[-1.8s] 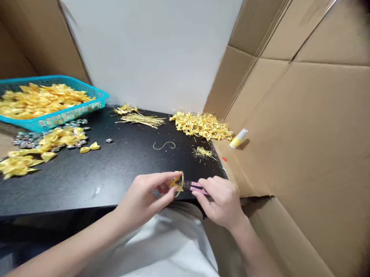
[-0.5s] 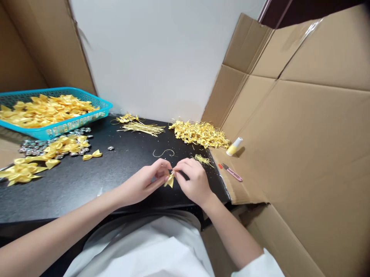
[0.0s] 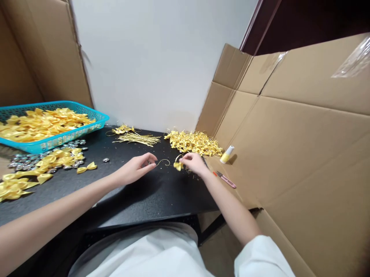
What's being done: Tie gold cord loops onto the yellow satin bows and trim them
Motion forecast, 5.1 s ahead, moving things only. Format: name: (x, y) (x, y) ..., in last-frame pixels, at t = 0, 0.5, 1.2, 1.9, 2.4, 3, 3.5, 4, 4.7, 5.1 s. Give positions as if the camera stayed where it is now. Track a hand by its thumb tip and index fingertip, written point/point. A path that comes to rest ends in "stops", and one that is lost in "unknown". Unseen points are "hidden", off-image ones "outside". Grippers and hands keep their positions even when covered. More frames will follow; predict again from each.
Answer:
yellow satin bow: (178, 165) (190, 149) hidden hidden hidden hidden hidden hidden hidden hidden
thin gold cord: (162, 161) (162, 161) (145, 164) (143, 155) (145, 168) (142, 161) (142, 170) stops
left hand: (156, 166)/(156, 164) (139, 162)/(140, 161) (141, 162)/(142, 160) (149, 155)/(149, 157) (151, 162)/(150, 164) (146, 154)/(147, 153) (150, 161)/(151, 159) stops
right hand: (180, 159)/(181, 162) (185, 150)/(185, 148) (144, 168)/(151, 170) (148, 159)/(148, 160) (150, 158)/(150, 159) (146, 162)/(147, 163) (149, 159)/(150, 159) (152, 157)/(151, 156) (149, 161)/(152, 161) (148, 161)/(151, 162)

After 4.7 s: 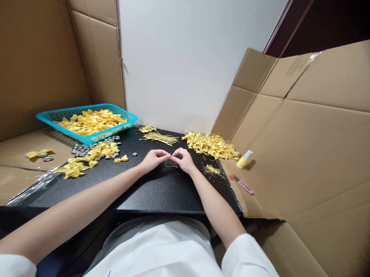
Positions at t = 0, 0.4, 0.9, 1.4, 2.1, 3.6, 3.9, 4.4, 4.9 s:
right hand: (170, 158)/(172, 158) (169, 158)/(172, 159) (169, 157)/(171, 159) (170, 157)/(172, 159) (171, 157)/(173, 158) (175, 153)/(176, 156) (176, 153)/(176, 156) (167, 163)/(169, 153) (170, 163)/(174, 146)

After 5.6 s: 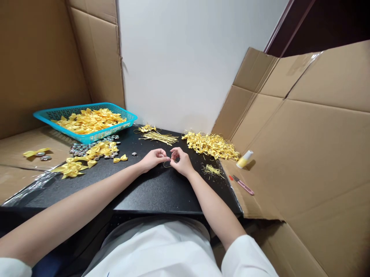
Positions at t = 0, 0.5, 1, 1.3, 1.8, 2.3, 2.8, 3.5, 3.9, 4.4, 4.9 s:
left hand: (171, 159)/(165, 157) (171, 160)/(165, 157) (169, 161)/(164, 157) (166, 161)/(162, 157) (173, 160)/(170, 163) stops

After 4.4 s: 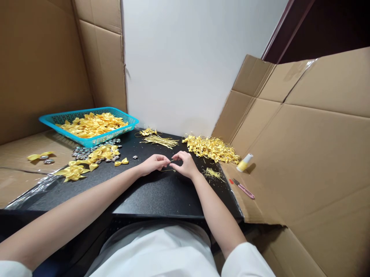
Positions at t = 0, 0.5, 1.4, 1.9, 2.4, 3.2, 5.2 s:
thin gold cord: (168, 169) (168, 169) (169, 169) (169, 169) (168, 169) (169, 169) (184, 173)
left hand: (172, 162)/(168, 166) (171, 162)/(169, 165) (172, 162)/(168, 165) (172, 163)/(168, 166) (172, 163)/(168, 166) (173, 164)/(170, 167) (217, 173)/(214, 177)

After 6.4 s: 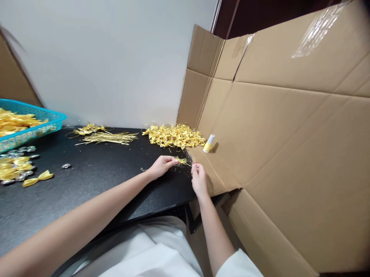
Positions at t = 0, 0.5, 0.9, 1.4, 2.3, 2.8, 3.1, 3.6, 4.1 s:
pink thread snips: hidden (207, 164) (210, 171) stops
thin gold cord: (145, 170) (144, 172) (148, 144) (130, 158) (137, 175) stops
yellow satin bow: (38, 179) (38, 179) (38, 179) (38, 179) (38, 179) (38, 179) (36, 183) (71, 181) (101, 170)
left hand: (181, 161)/(179, 165) (173, 146)/(171, 150) (153, 134)/(153, 140) (133, 190)/(133, 193) (83, 173)/(90, 168) (70, 167)/(73, 168) (68, 167)/(68, 166) (75, 177)/(73, 182) (108, 165)/(94, 171)

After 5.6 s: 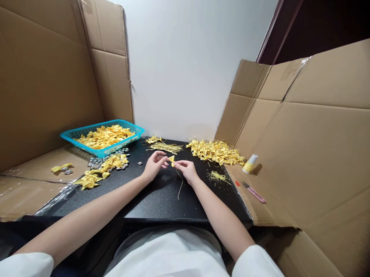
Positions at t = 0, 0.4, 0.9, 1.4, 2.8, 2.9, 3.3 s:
left hand: (169, 158)/(165, 156) (173, 164)/(170, 162) (170, 165)/(172, 157) stops

